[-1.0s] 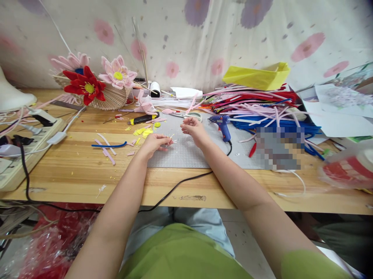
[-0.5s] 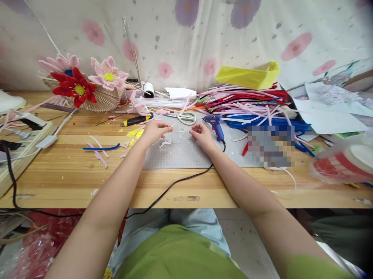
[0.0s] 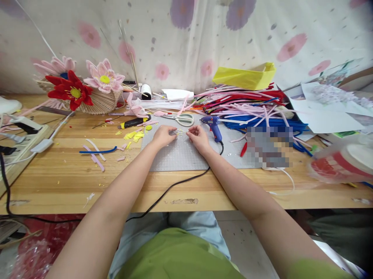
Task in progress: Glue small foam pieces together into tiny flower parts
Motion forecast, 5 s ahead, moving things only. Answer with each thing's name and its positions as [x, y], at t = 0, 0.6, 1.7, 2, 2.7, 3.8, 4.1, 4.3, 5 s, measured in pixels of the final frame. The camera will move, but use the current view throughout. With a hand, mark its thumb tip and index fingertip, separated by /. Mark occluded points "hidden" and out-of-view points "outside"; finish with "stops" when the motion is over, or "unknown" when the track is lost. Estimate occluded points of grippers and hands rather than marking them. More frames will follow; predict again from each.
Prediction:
tiny pale foam flower part: [186, 133] [171, 135] [166, 138] [166, 139] stops
left hand: [176, 136]/[177, 131] [160, 136]/[160, 131] [167, 142]/[160, 127] [166, 142]/[160, 129] [165, 141]/[158, 130] [163, 140]/[156, 132] [163, 139]/[156, 132] [164, 139]/[157, 132] [164, 143]/[164, 129]
right hand: [186, 133]/[190, 130] [169, 135]/[174, 132] [164, 136]/[169, 135] [165, 135]/[169, 135] [165, 140]/[169, 135] [168, 142]/[165, 133] [165, 140]/[166, 132] stops

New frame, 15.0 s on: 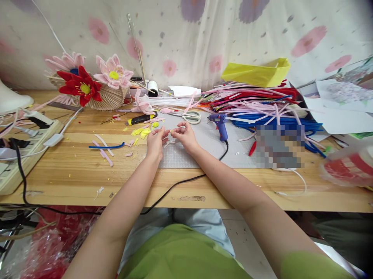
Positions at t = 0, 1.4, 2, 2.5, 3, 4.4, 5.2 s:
left hand: [165, 127]/[161, 129] [168, 131]/[162, 126] [169, 131]/[156, 130] [169, 131]/[156, 130] [168, 132]/[158, 130] [170, 134]/[160, 129] [161, 131]/[151, 129]
right hand: [170, 132]/[178, 126] [170, 130]/[177, 126] [170, 131]/[175, 127] [173, 130]/[178, 126] [168, 135]/[173, 128] [168, 136]/[173, 129] [212, 139]/[219, 143]

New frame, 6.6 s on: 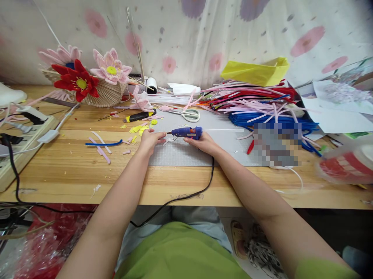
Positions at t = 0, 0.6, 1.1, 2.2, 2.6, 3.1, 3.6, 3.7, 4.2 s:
blue hot glue gun: [188, 134] [188, 133] [203, 123] [221, 118] [218, 118] stops
left hand: [166, 134]/[155, 128] [167, 133]/[155, 129] [165, 133]/[153, 128] [161, 130]/[149, 127] [160, 128]/[147, 126] [164, 129]/[152, 129] [165, 130]/[152, 130] [167, 130]/[153, 130] [168, 127]/[156, 127]
right hand: [183, 139]/[181, 136] [183, 139]/[180, 134] [195, 127]/[198, 133] [213, 121]/[217, 123] [214, 123]/[226, 121] [184, 133]/[191, 135] [164, 133]/[168, 127] [165, 132]/[169, 128] [168, 133]/[172, 129]

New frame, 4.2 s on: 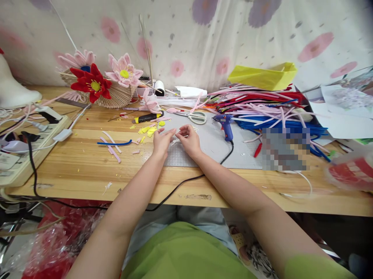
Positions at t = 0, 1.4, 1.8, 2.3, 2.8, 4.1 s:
tiny pale foam flower part: [176, 133] [173, 130] [172, 128] [187, 128] [190, 129] hidden
left hand: [176, 128]/[164, 128] [170, 129]/[163, 128] [172, 128]/[160, 126] [185, 128]/[181, 112] [186, 129]/[180, 113] [175, 124]/[171, 115]
right hand: [176, 134]/[180, 130] [192, 130]/[194, 123] [201, 125]/[202, 121] stops

